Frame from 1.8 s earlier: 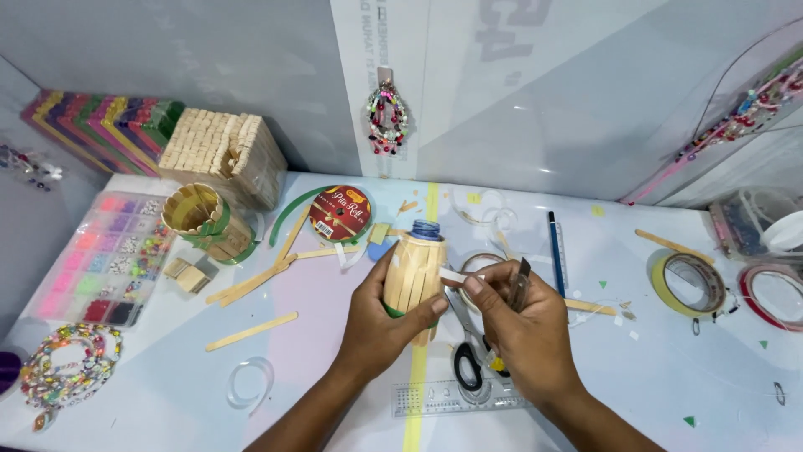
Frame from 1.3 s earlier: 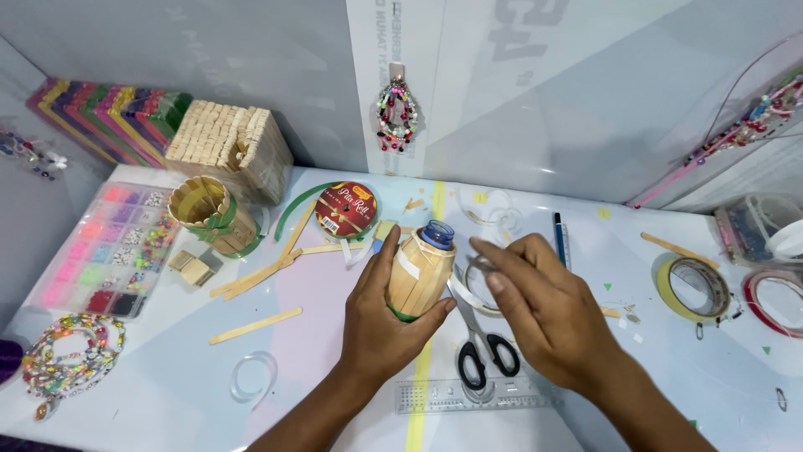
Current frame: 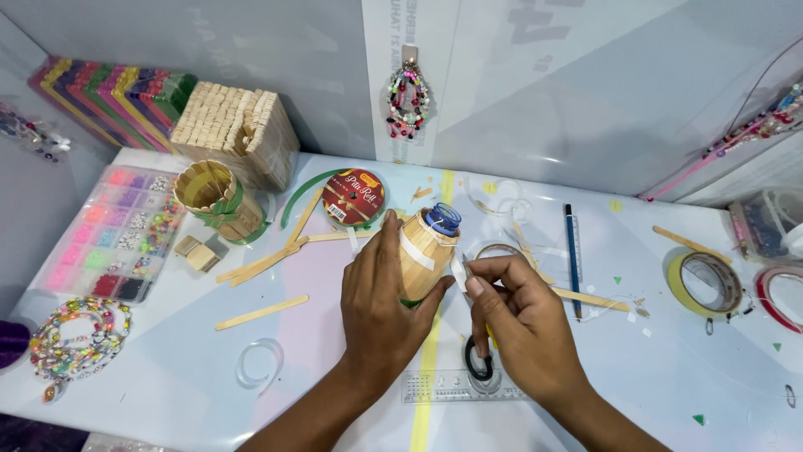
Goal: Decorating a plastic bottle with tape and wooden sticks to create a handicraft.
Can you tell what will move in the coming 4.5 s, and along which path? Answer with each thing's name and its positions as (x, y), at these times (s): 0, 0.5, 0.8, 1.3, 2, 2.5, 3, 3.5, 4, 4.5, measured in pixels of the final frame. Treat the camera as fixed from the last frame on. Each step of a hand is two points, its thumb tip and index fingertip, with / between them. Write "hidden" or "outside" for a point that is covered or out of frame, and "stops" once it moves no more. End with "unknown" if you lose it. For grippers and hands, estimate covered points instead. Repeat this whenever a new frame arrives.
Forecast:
plastic bottle covered with wooden sticks: (424, 256) (424, 259) (420, 260) (422, 259) (424, 263) (419, 258) (419, 258) (435, 265) (455, 268) (459, 265)
utility knife with yellow end: (479, 305) (525, 279) (522, 272) (532, 270) (501, 286) (505, 285) (509, 285) (503, 293) (507, 283) (509, 279)
strip of white tape: (419, 254) (457, 268) (462, 263) (466, 263) (437, 264) (431, 262) (426, 266) (438, 256) (451, 262) (454, 260)
left hand: (450, 274)/(391, 219) (455, 285)/(388, 217) (457, 287)/(388, 212) (458, 289)/(393, 217) (460, 285)/(396, 218) (460, 282)/(384, 216) (457, 286)/(380, 216) (455, 296)/(409, 234) (422, 261)/(414, 258) (416, 257)/(417, 263)
right hand: (473, 283)/(465, 277) (476, 281)/(484, 274) (478, 269)/(486, 279) (490, 268)/(500, 282) (456, 277)/(449, 271) (462, 276)/(460, 284) (469, 267)/(457, 262) (457, 283)/(458, 249) (447, 289)/(461, 235) (450, 281)/(469, 237)

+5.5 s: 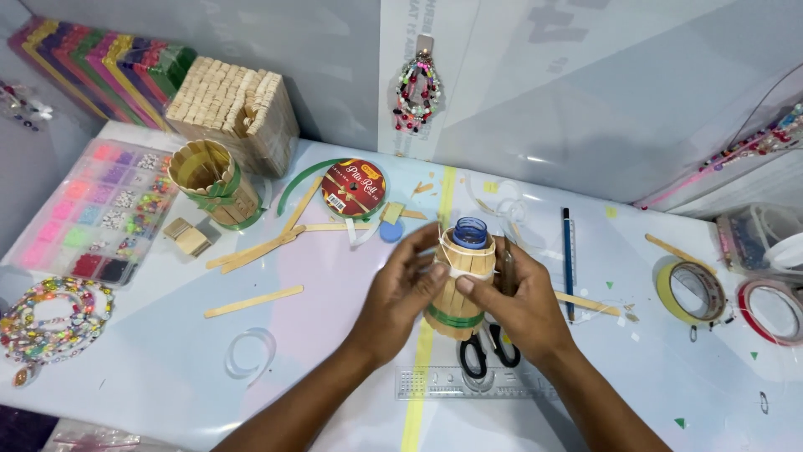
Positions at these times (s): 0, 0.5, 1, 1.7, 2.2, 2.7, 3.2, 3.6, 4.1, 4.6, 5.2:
plastic bottle covered with wooden sticks: (460, 279) (460, 271) (465, 272) (455, 268) (457, 270) (455, 268) (453, 267) (453, 268) (449, 266) (449, 260) (455, 271)
utility knife with yellow end: (506, 279) (507, 279) (509, 280) (517, 280) (519, 282) (522, 284) (524, 285) (526, 286) (532, 286) (537, 299) (501, 304)
strip of white tape: (459, 272) (452, 264) (455, 266) (453, 263) (454, 264) (454, 262) (453, 260) (452, 261) (451, 257) (449, 253) (454, 259)
left hand: (445, 267)/(437, 226) (487, 309)/(453, 232) (485, 309)/(448, 234) (482, 311)/(439, 230) (483, 312)/(446, 231) (482, 314)/(445, 231) (476, 320)/(450, 230) (475, 321)/(450, 232) (466, 320)/(451, 237) (466, 299)/(428, 212) (462, 310)/(442, 221)
right hand: (459, 278)/(459, 238) (463, 268)/(461, 246) (465, 275)/(461, 248) (474, 271)/(463, 239) (473, 272)/(466, 253) (477, 273)/(467, 245) (482, 274)/(479, 244) (480, 272)/(478, 243) (477, 273)/(473, 239) (492, 263)/(495, 244) (485, 274)/(469, 279)

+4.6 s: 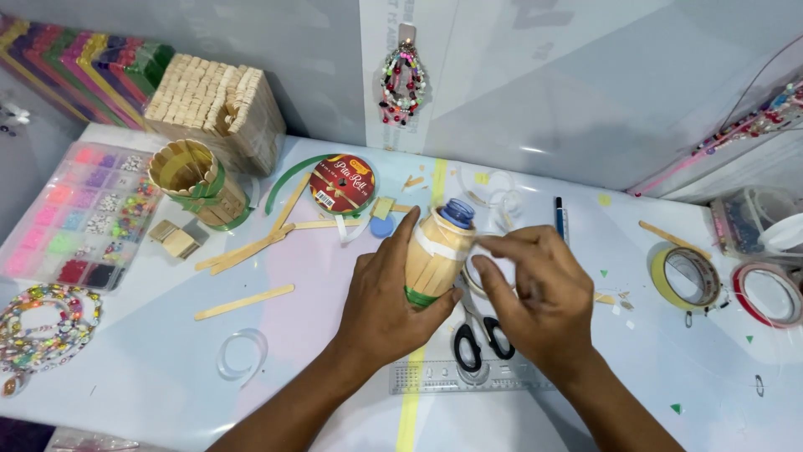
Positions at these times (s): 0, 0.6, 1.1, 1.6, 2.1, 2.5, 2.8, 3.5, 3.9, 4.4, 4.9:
plastic bottle covered with wooden sticks: (438, 255) (444, 266) (425, 252) (440, 262) (443, 265) (448, 269) (419, 249) (393, 233) (390, 231) (424, 255) (440, 259)
utility knife with yellow end: (527, 291) (490, 298) (538, 272) (524, 277) (509, 283) (515, 279) (554, 265) (561, 261) (576, 269) (537, 298) (575, 334)
strip of white tape: (438, 247) (443, 253) (463, 256) (436, 248) (441, 250) (450, 254) (422, 228) (383, 190) (380, 188) (419, 216) (420, 250)
left hand: (456, 294)/(415, 206) (453, 304)/(430, 215) (448, 294)/(409, 205) (454, 302)/(420, 213) (456, 304)/(429, 213) (455, 307)/(433, 218) (438, 288)/(420, 218) (373, 217)/(402, 206) (364, 209)/(399, 199) (420, 254)/(438, 244) (379, 218)/(436, 289)
right hand: (481, 256)/(483, 237) (474, 268)/(459, 273) (493, 257)/(482, 265) (474, 262)/(464, 269) (470, 260)/(454, 236) (467, 266)/(456, 222) (531, 261)/(527, 225) (567, 265)/(551, 245) (582, 288)/(551, 263) (521, 292)/(529, 240) (426, 293)/(431, 219)

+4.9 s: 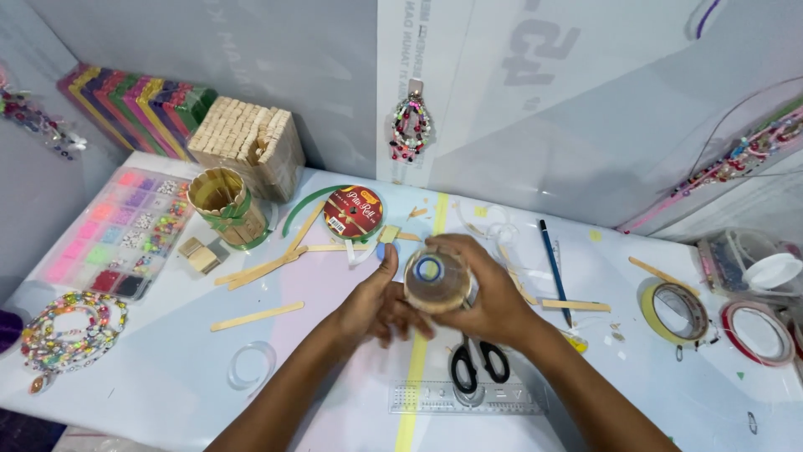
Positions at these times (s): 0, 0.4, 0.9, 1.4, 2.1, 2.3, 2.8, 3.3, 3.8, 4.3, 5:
plastic bottle covered with wooden sticks: (438, 280) (424, 255) (423, 293) (422, 300) (428, 291) (422, 291) (441, 284) (445, 284) (427, 274) (430, 277) (438, 261)
strip of white tape: (420, 271) (420, 296) (430, 317) (441, 338) (435, 328) (429, 331) (451, 310) (459, 310) (436, 311) (429, 312) (440, 287)
left hand: (384, 240)/(435, 310) (378, 240)/(393, 217) (394, 266)/(396, 266) (392, 262)/(396, 267) (378, 238)/(406, 236) (374, 235)/(403, 234) (380, 245)/(407, 232) (405, 264)/(403, 251) (395, 254)/(400, 230) (406, 264)/(419, 236) (418, 298)/(418, 262)
right hand: (424, 311)/(431, 243) (415, 277)/(416, 232) (418, 319)/(409, 280) (414, 312)/(403, 280) (426, 285)/(411, 257) (419, 297)/(410, 257) (464, 247)/(411, 262) (450, 234)/(406, 248) (422, 299)/(410, 264) (437, 298)/(418, 262) (447, 260)/(430, 244)

